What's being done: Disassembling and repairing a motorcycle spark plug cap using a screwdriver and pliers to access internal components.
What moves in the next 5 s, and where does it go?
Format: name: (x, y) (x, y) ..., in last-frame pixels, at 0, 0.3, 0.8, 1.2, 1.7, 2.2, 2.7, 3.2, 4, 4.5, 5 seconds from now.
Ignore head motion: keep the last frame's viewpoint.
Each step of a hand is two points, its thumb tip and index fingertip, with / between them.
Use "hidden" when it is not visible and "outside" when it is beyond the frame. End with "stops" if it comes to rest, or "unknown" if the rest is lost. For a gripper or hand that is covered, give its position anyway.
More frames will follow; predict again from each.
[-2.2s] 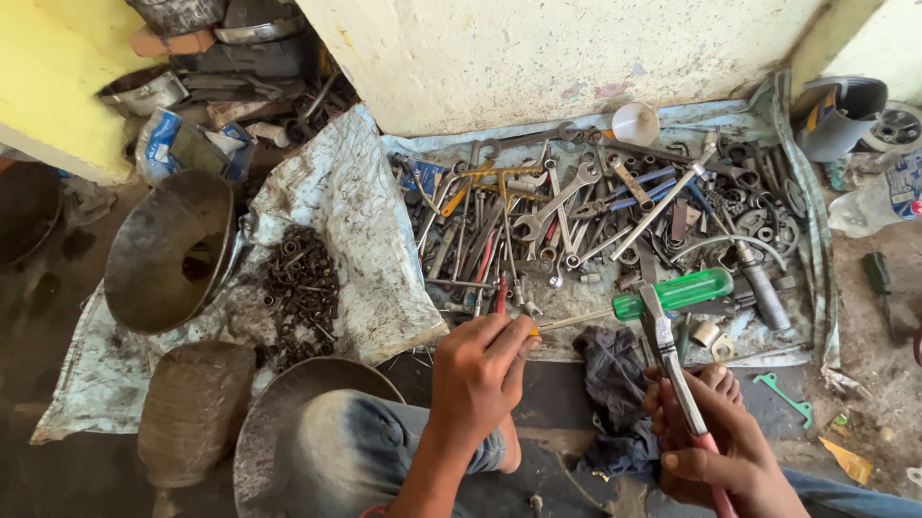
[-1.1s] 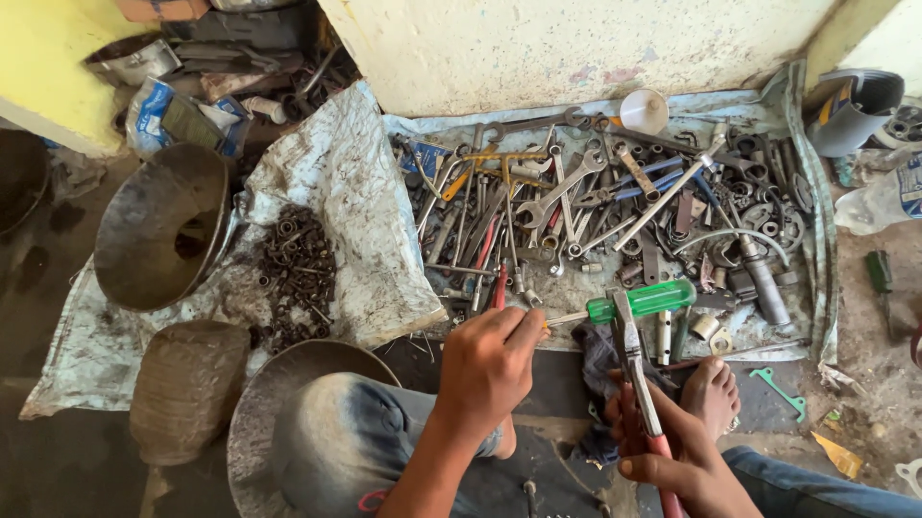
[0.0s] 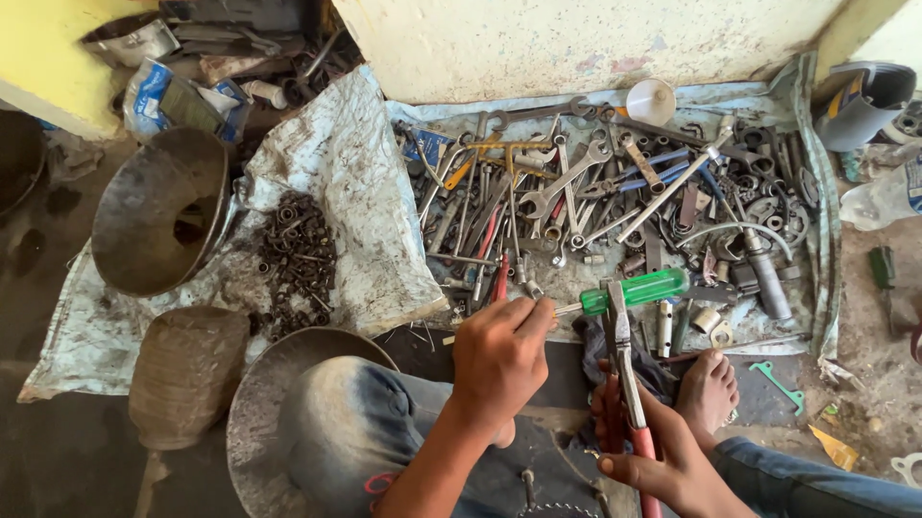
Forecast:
green-handled screwdriver: (595, 301) (592, 301) (590, 294) (650, 242) (622, 263) (625, 269) (627, 265) (635, 233) (629, 245) (634, 242) (615, 255)
red-handled pliers: (630, 386) (625, 386) (639, 379) (677, 299) (632, 309) (635, 312) (633, 313) (645, 292) (644, 298) (644, 292) (631, 308)
left hand: (538, 323)/(548, 306) (538, 322)/(547, 306) (552, 322)/(545, 307) (534, 291)/(497, 225) (554, 289)/(516, 219) (553, 290)/(518, 221) (549, 288)/(519, 228) (547, 292)/(518, 231) (545, 295)/(518, 236) stops
right hand: (607, 466)/(596, 377) (597, 466)/(590, 384) (628, 455)/(624, 370) (647, 353)/(690, 303) (616, 342)/(657, 301) (614, 342)/(657, 310) (612, 338)/(657, 302) (646, 314)/(631, 292) (663, 316)/(618, 297) (615, 320)/(644, 305) (626, 326)/(619, 317)

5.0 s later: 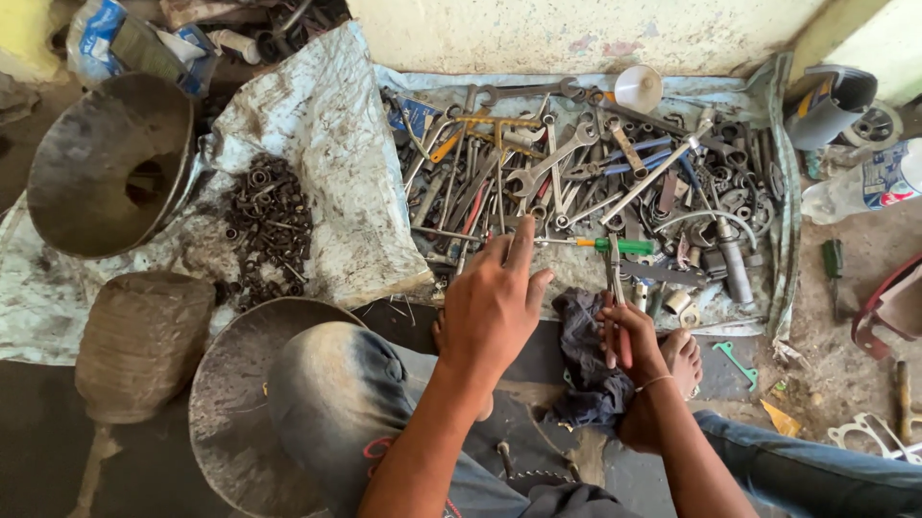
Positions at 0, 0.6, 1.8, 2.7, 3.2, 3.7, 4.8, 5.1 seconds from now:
green-handled screwdriver: (601, 243) (605, 252) (617, 141) (593, 147) stops
red-handled pliers: (617, 295) (620, 300) (624, 182) (759, 184) (912, 186) (567, 375) (765, 194) (647, 277)
left hand: (549, 273)/(526, 217) (552, 273)/(531, 214) (576, 263)/(553, 198) (562, 237)/(536, 170) (628, 170)/(610, 110) (615, 170)/(597, 116) (620, 164)/(606, 102) (622, 165)/(608, 104)
right hand: (611, 312)/(604, 303) (616, 317)/(604, 309) (642, 202)/(610, 180) (608, 374)/(631, 390) (846, 256)/(854, 246) (651, 372)/(674, 351) (739, 223)/(734, 210) (644, 267)/(647, 284)

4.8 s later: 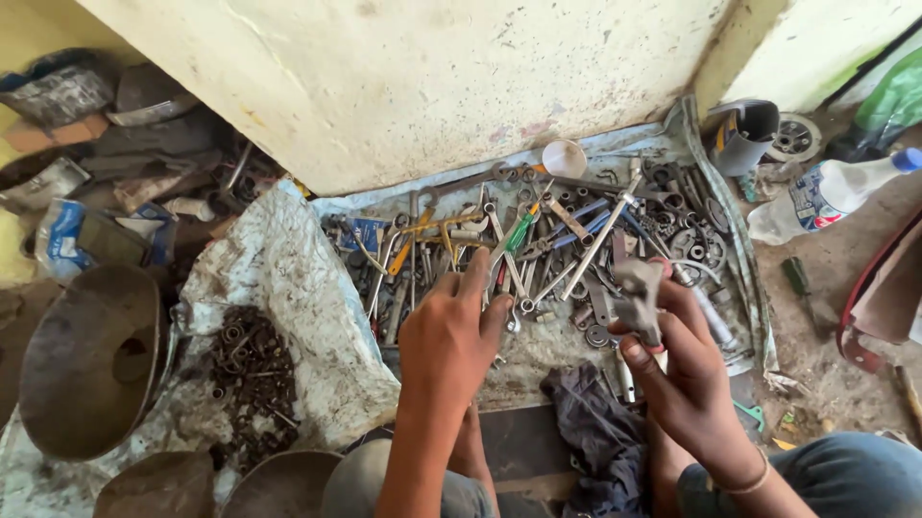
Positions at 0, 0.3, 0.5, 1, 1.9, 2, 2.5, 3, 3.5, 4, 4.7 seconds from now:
red-handled pliers: (638, 309) (584, 372) (548, 323) (580, 286) (591, 279) (590, 268) (621, 213) (652, 244) (612, 249) (610, 272) (586, 335)
left hand: (509, 299)/(481, 248) (513, 297)/(485, 246) (513, 298)/(482, 243) (497, 279)/(479, 238) (508, 287)/(484, 237) (512, 288)/(488, 237) (516, 292)/(493, 240) (519, 296)/(494, 239) (515, 301)/(488, 239) (495, 283)/(463, 235) (493, 297)/(463, 244)
right hand: (623, 341)/(616, 328) (579, 363)/(585, 380) (572, 370)/(569, 400) (604, 331)/(600, 369) (610, 298)/(605, 343) (617, 302)/(607, 345) (672, 280)/(648, 331) (657, 311)/(644, 319) (627, 307)/(641, 330) (624, 332)/(626, 354) (592, 363)/(598, 389)

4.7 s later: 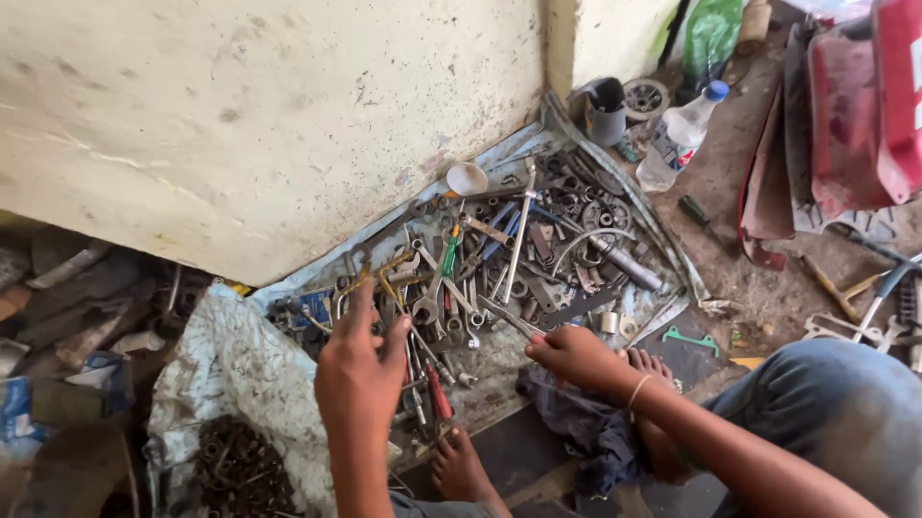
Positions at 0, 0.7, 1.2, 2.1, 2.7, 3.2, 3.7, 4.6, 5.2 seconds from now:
red-handled pliers: (521, 325) (519, 349) stops
steel impact screwdriver: (625, 262) (625, 262) (615, 257) (621, 257) (574, 327) (476, 365) (471, 383) (459, 392) (457, 394)
left hand: (405, 322)/(363, 284) (421, 319)/(377, 277) (432, 329)/(394, 282) (455, 356)/(422, 308) (461, 335)/(443, 338) (425, 312)/(436, 296) (413, 326)/(414, 308) (422, 361)/(425, 345) (431, 370)/(430, 357)
right hand: (529, 349)/(545, 370) (526, 450)/(533, 409) (632, 278)/(648, 266) (630, 278)/(645, 268) (574, 364)/(587, 353) (500, 401)/(500, 383) (494, 416)/(497, 393) (492, 424)/(485, 390) (492, 425)/(485, 394)

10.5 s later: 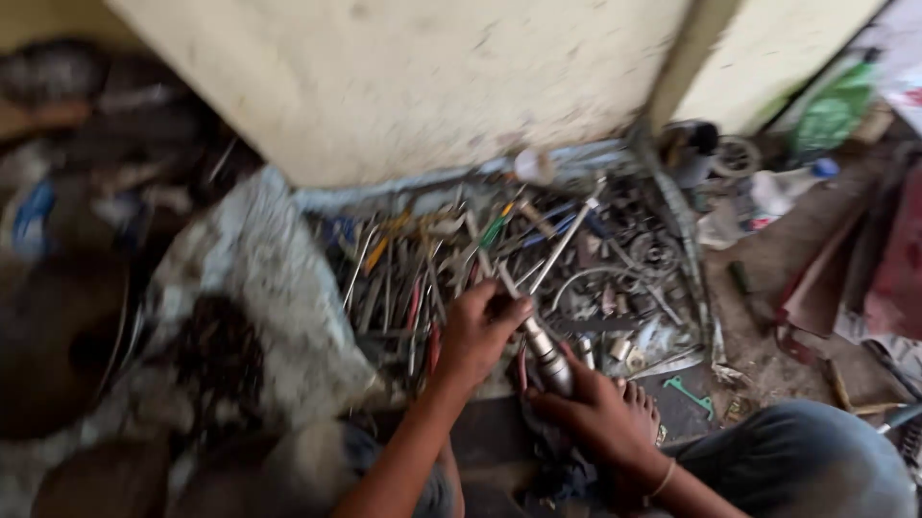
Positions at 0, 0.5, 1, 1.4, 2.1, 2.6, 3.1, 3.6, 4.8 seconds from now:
steel impact screwdriver: (545, 350) (545, 357) (553, 346) (535, 349) (524, 337) (506, 347) (517, 350) (520, 353) (559, 370)
left hand: (531, 301)/(525, 306) (510, 291)/(493, 302) (557, 365)/(565, 359) (541, 354)/(547, 348) (521, 330)/(534, 335) (512, 332)/(517, 342) (520, 342)/(530, 347) (530, 343)/(528, 355) (468, 320)/(492, 341)
right hand: (531, 397)/(537, 364) (547, 413)/(554, 393) (554, 396)/(555, 372) (532, 421)/(553, 356) (537, 389)/(545, 338) (525, 392)/(523, 343) (533, 400)/(539, 346) (532, 406)/(545, 357) (586, 413)/(585, 383)

